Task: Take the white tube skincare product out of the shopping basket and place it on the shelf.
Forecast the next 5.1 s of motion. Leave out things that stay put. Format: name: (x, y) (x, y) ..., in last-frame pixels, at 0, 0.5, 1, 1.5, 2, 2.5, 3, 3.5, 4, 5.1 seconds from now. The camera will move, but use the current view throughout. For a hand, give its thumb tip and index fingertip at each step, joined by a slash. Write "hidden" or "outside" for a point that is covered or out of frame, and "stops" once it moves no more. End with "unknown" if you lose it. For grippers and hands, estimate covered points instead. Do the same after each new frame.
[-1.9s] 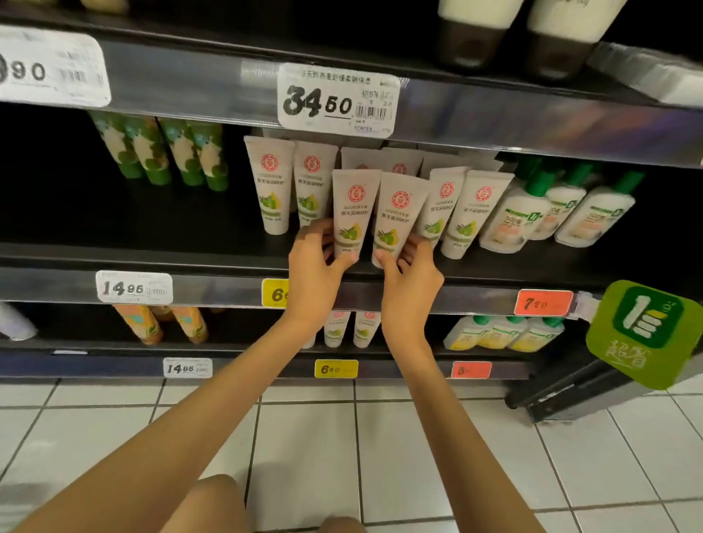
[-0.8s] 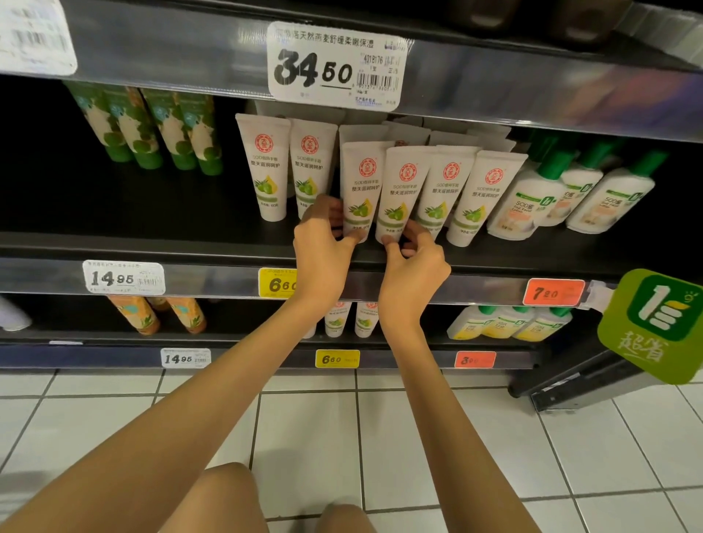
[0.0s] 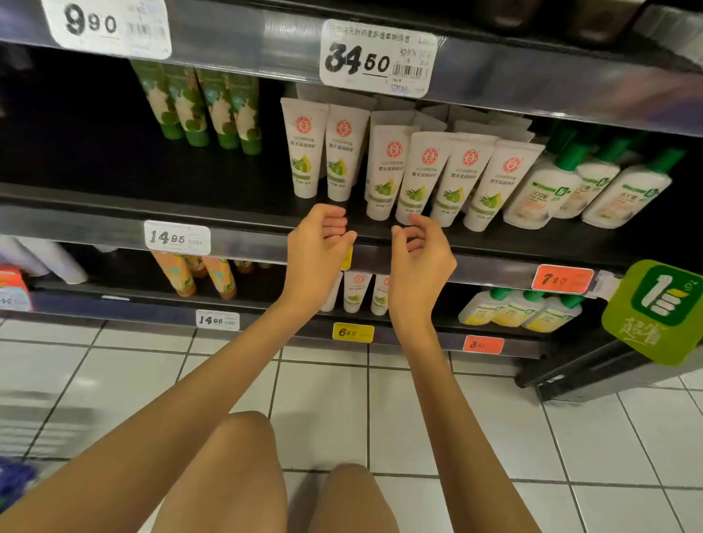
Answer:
white tube with red logo: hidden hidden hidden outside outside outside outside outside (195, 198) (289, 167)
white tube with red logo: hidden hidden hidden outside outside outside outside (98, 241) (351, 188) (342, 168)
left hand: (353, 230)/(343, 208) outside outside outside outside outside outside (3, 271)/outside (222, 228)/(220, 202) (299, 205)/(289, 174)
right hand: (397, 225)/(408, 214) (76, 395)/(71, 379) outside outside outside outside outside (33, 276)/(32, 277) (311, 219)/(320, 203) (318, 205)/(344, 183)

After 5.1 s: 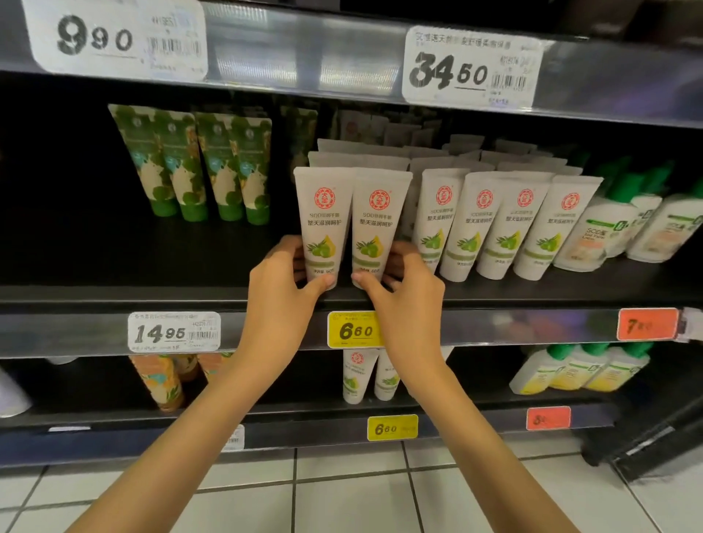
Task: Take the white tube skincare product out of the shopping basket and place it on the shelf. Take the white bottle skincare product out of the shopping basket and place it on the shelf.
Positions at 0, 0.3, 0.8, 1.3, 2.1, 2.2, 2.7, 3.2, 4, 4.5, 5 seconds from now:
white tube with red logo: (323, 225) (326, 224) (334, 223) (335, 219) (339, 227) stops
white tube with red logo: (375, 225) (378, 225) (382, 222) (382, 219) (393, 232) stops
white bottle with green cap: outside outside outside outside outside outside outside outside outside hidden (151, 465)
white bottle with green cap: outside outside outside outside outside outside outside outside outside outside (333, 504)
left hand: (332, 271)/(317, 236) (335, 272)/(318, 238) (338, 263)/(320, 239) (335, 261)/(321, 237) (210, 357)/(223, 325) outside/(0, 459) unknown
right hand: (356, 268)/(381, 240) (359, 266)/(381, 247) (362, 261)/(385, 243) (366, 260)/(388, 241) (275, 344)/(286, 308) (103, 444)/(100, 417) unknown

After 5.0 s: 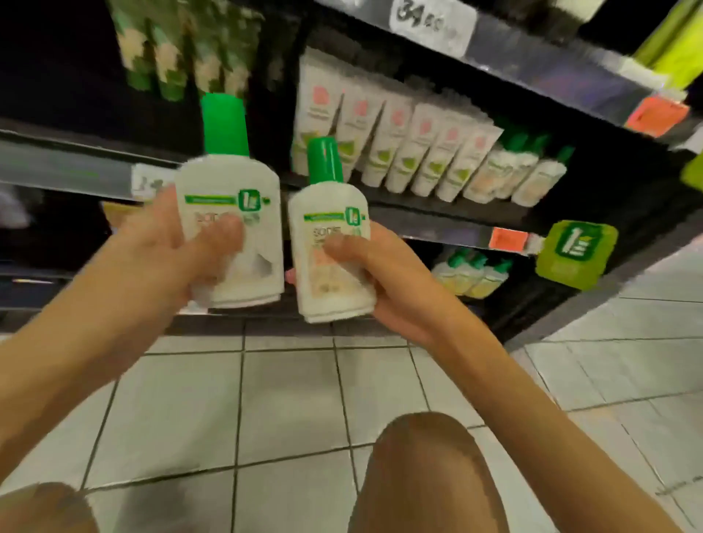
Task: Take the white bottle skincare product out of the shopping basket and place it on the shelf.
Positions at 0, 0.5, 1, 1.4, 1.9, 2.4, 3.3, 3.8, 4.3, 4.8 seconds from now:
white bottle with green cap: (230, 214) (516, 215) (522, 185) (510, 193) (527, 193) (582, 177) (552, 188) (566, 187) hidden hidden
white bottle with green cap: (331, 240) (574, 225) (563, 178) (539, 181) (536, 177) (582, 172) (582, 172) (582, 172) hidden hidden
left hand: (220, 209)/(232, 203) (508, 224)/(518, 206) (518, 192)/(519, 173) (502, 206)/(509, 179) (520, 207)/(528, 185) (565, 187)/(558, 171) (510, 207)/(515, 193) (498, 220)/(508, 208) (277, 317)/(287, 295) unknown
right hand: (313, 250)/(302, 226) (557, 226)/(543, 218) (547, 187)/(541, 169) (519, 201)/(517, 180) (525, 199)/(521, 184) (578, 188)/(574, 175) (543, 204)/(547, 190) (602, 188)/(598, 179) (377, 246)/(367, 239) outside

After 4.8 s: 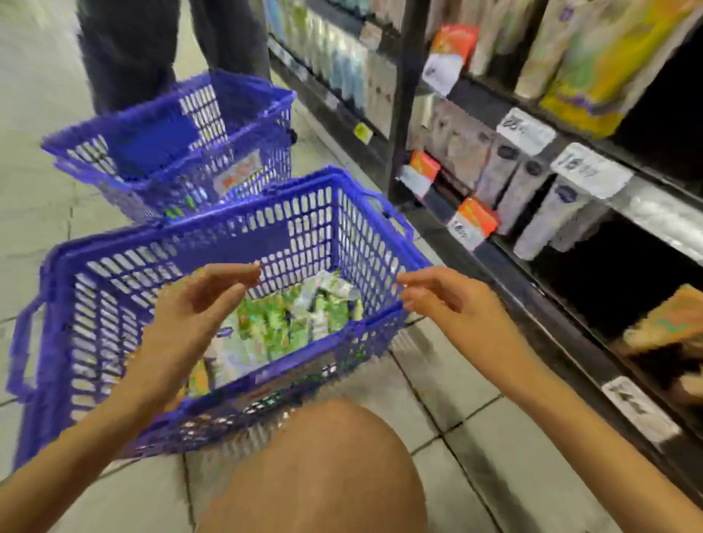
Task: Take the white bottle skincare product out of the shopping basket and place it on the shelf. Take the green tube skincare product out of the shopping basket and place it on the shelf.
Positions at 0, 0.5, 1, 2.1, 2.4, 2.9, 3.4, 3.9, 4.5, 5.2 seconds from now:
green patterned tube: hidden (264, 368) (272, 343) (605, 180) outside outside outside outside stops
green patterned tube: hidden (282, 342) (296, 349) outside outside outside outside outside outside outside
left hand: (249, 289)/(264, 273) (264, 325)/(271, 323) (272, 364)/(264, 359) (603, 189)/(629, 202) outside outside outside outside outside outside
right hand: (405, 294)/(393, 284) (299, 294)/(301, 305) (286, 345)/(302, 345) outside outside outside outside outside outside outside

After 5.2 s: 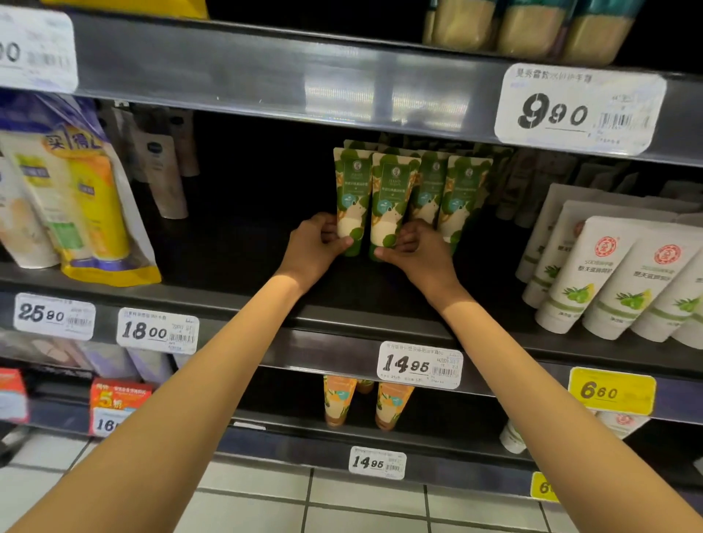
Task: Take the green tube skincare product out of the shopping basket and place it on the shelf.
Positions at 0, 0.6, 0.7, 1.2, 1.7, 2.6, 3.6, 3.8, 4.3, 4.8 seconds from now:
green patterned tube: hidden hidden hidden outside outside outside (412, 230) (424, 232) (422, 221) (422, 214)
green patterned tube: hidden hidden hidden outside outside outside (472, 229) (475, 237) (467, 226) (470, 220)
left hand: (351, 236)/(343, 216) (78, 428)/(98, 383) outside unknown
right hand: (373, 252)/(394, 235) (183, 357)/(174, 340) (49, 463)/(38, 446) outside outside outside (452, 257)/(451, 239) (456, 263)/(462, 244) (444, 263)/(462, 247) (449, 253)/(463, 239)

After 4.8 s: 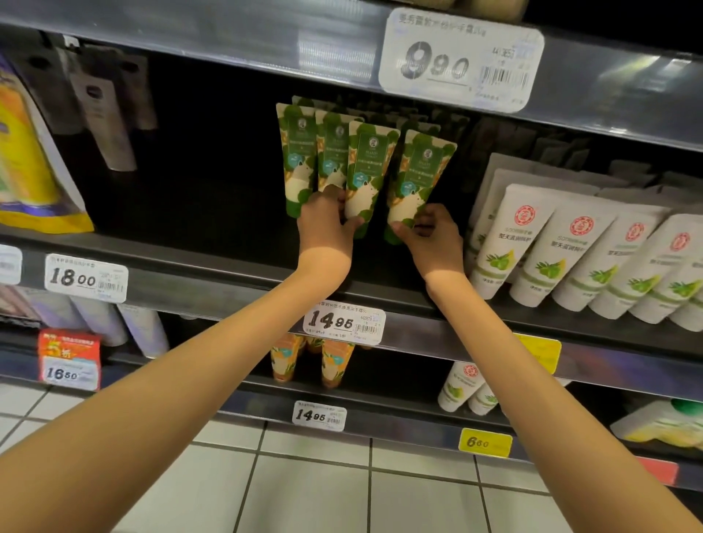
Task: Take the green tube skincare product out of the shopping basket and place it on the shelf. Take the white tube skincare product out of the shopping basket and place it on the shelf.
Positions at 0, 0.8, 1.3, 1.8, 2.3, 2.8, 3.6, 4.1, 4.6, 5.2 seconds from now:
white tube with red logo: outside outside outside outside outside outside outside outside (320, 306) (475, 293)
white tube with red logo: outside outside outside outside outside outside outside (102, 365) (394, 310) (557, 333)
left hand: (357, 212)/(343, 195) (363, 211)/(346, 194) (341, 211)/(332, 207) outside outside outside outside outside (340, 328)/(358, 305) (484, 308)/(496, 277)
right hand: (393, 220)/(410, 207) (401, 217)/(416, 204) (395, 231)/(437, 207) outside outside outside outside (23, 407)/(14, 405) (393, 325)/(366, 308) (584, 356)/(537, 324)

